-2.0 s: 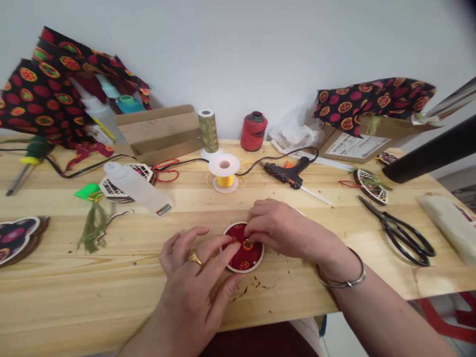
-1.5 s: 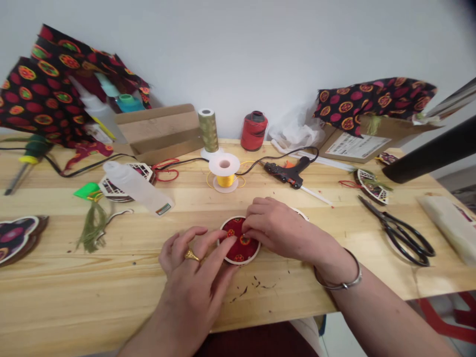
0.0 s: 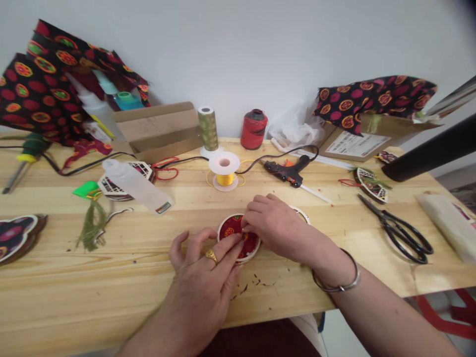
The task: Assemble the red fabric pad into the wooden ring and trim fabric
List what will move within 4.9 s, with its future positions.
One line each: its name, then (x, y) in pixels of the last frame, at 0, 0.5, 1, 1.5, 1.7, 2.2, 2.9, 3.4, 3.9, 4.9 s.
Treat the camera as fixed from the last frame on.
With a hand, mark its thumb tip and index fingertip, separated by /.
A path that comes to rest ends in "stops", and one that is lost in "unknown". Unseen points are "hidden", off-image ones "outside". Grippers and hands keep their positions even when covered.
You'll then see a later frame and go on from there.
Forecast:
red patterned fabric pad: (239, 238) (231, 231) (229, 230) (234, 235) (235, 235) (236, 235) (240, 237) stops
left hand: (232, 259)/(246, 241) (237, 261)/(250, 251) (236, 260)/(251, 251) (232, 260)/(249, 245) (232, 261)/(248, 244) (234, 260)/(247, 242) (222, 258)/(242, 247) (226, 215)/(231, 210) (236, 226)/(244, 222) (229, 226)/(239, 225)
right hand: (247, 224)/(250, 231) (253, 235)/(252, 248) (252, 238)/(250, 255) (250, 237)/(252, 244) (250, 233)/(252, 239) (247, 231)/(249, 238) (266, 199)/(257, 199) (261, 202)/(256, 206) (259, 210)/(252, 217) (246, 227)/(245, 231)

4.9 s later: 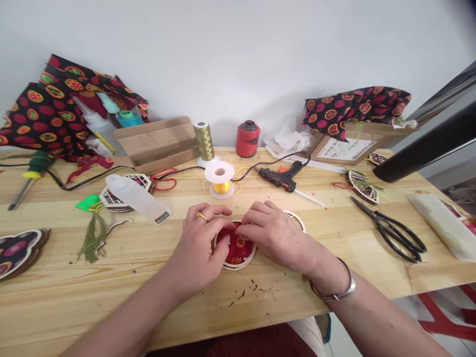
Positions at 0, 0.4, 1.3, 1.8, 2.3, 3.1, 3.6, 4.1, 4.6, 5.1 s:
left hand: (225, 233)/(235, 232) (234, 240)/(241, 235) (235, 237)/(242, 233) (232, 233)/(242, 234) (233, 232)/(241, 236) (232, 232)/(237, 246) (232, 232)/(236, 248) (229, 234)/(234, 248) (232, 233)/(240, 237) (233, 230)/(242, 227)
right hand: (242, 234)/(242, 238) (240, 235)/(244, 240) (241, 236)/(246, 238) (244, 232)/(242, 237) (244, 230)/(241, 232) (244, 234)/(247, 240) (245, 234)/(245, 241) (242, 237)/(243, 240) (257, 206)/(255, 213) (256, 213)/(250, 213)

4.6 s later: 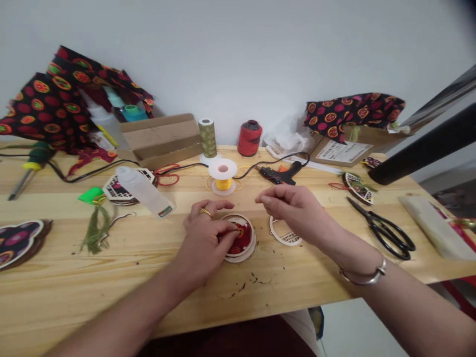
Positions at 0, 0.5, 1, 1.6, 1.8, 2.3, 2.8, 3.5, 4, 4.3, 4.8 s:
left hand: (234, 228)/(241, 232) (234, 225)/(243, 223) (235, 225)/(245, 223) (235, 225)/(247, 225) (235, 225)/(247, 225) (236, 225)/(246, 225) (236, 224)/(246, 228) stops
right hand: (259, 201)/(257, 208) (257, 209)/(252, 209) (251, 224)/(245, 226) (249, 226)/(245, 229) (249, 225)/(247, 229) (251, 226)/(251, 230) (252, 225)/(254, 231) (251, 227)/(255, 233) (252, 227)/(255, 234) (252, 228)/(253, 238) (256, 220)/(252, 224)

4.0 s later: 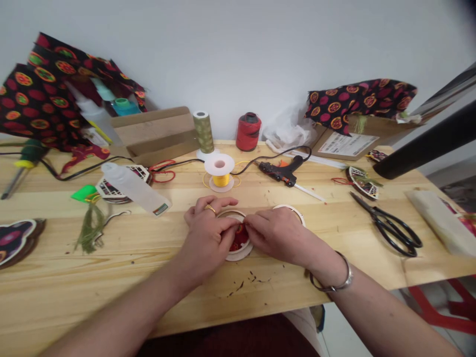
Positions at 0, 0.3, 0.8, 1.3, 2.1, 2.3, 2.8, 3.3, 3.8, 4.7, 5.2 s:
red patterned fabric pad: (239, 238) (239, 238) (239, 236) (239, 235) (223, 236) (222, 237) (223, 239) (225, 241) (225, 241) (223, 242) (227, 243)
left hand: (233, 222)/(244, 229) (233, 222)/(245, 228) (232, 223)/(244, 228) (235, 223)/(242, 220) (209, 225)/(217, 226) (209, 224)/(218, 226) (212, 227)/(224, 228) (213, 227)/(226, 226) (214, 226)/(225, 228) (216, 228)/(231, 235) (217, 228)/(230, 237)
right hand: (251, 225)/(253, 232) (251, 226)/(252, 235) (254, 217)/(251, 221) (281, 180)/(288, 197) (233, 238)/(230, 246) (232, 238)/(230, 241) (235, 237)/(233, 239) (236, 234)/(233, 236) (232, 230)/(230, 233) (236, 237)/(232, 241) (233, 232)/(234, 243)

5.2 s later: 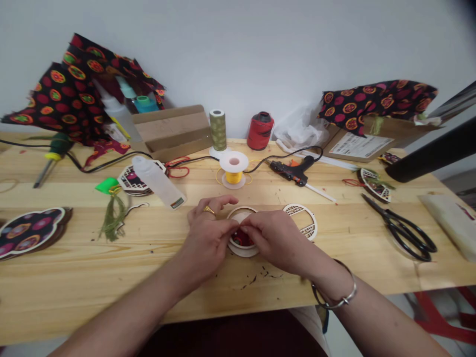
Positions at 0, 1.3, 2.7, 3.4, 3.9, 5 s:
red patterned fabric pad: (241, 237) (239, 214) (234, 220) (235, 225) (235, 225) (234, 217)
left hand: (231, 223)/(244, 232) (241, 222)/(243, 218) (238, 219)/(246, 219) (237, 222)/(249, 220) (236, 217)/(241, 215) (238, 216)/(247, 216)
right hand: (246, 227)/(247, 238) (248, 208)/(240, 213) (245, 222)/(238, 222) (245, 221)/(239, 224) (293, 169)/(291, 182) (238, 214)/(231, 215)

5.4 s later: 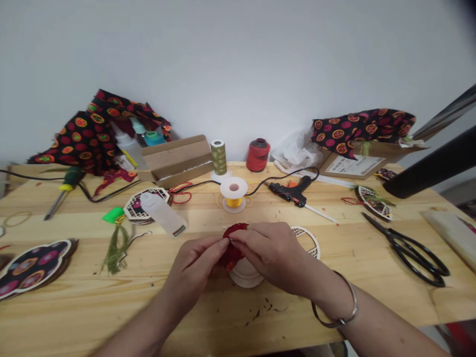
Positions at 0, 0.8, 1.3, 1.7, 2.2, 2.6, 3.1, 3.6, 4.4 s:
red patterned fabric pad: (233, 247) (233, 247) (232, 249) (229, 251) (228, 251) (227, 252) (234, 249) (239, 250) (249, 309)
left hand: (231, 240)/(243, 242) (230, 241)/(233, 263) (230, 243)/(231, 266) (228, 242)/(233, 261) (229, 241)/(235, 255) (227, 243)/(231, 261) (231, 247)/(244, 248) (233, 249)/(243, 258) (242, 302)/(249, 333)
right hand: (240, 243)/(233, 243) (240, 246)/(235, 245) (239, 247)/(235, 251) (234, 245)/(231, 254) (233, 247)/(226, 252) (233, 249)/(230, 258) (241, 245)/(236, 246) (247, 226)/(246, 235) (232, 228)/(228, 235)

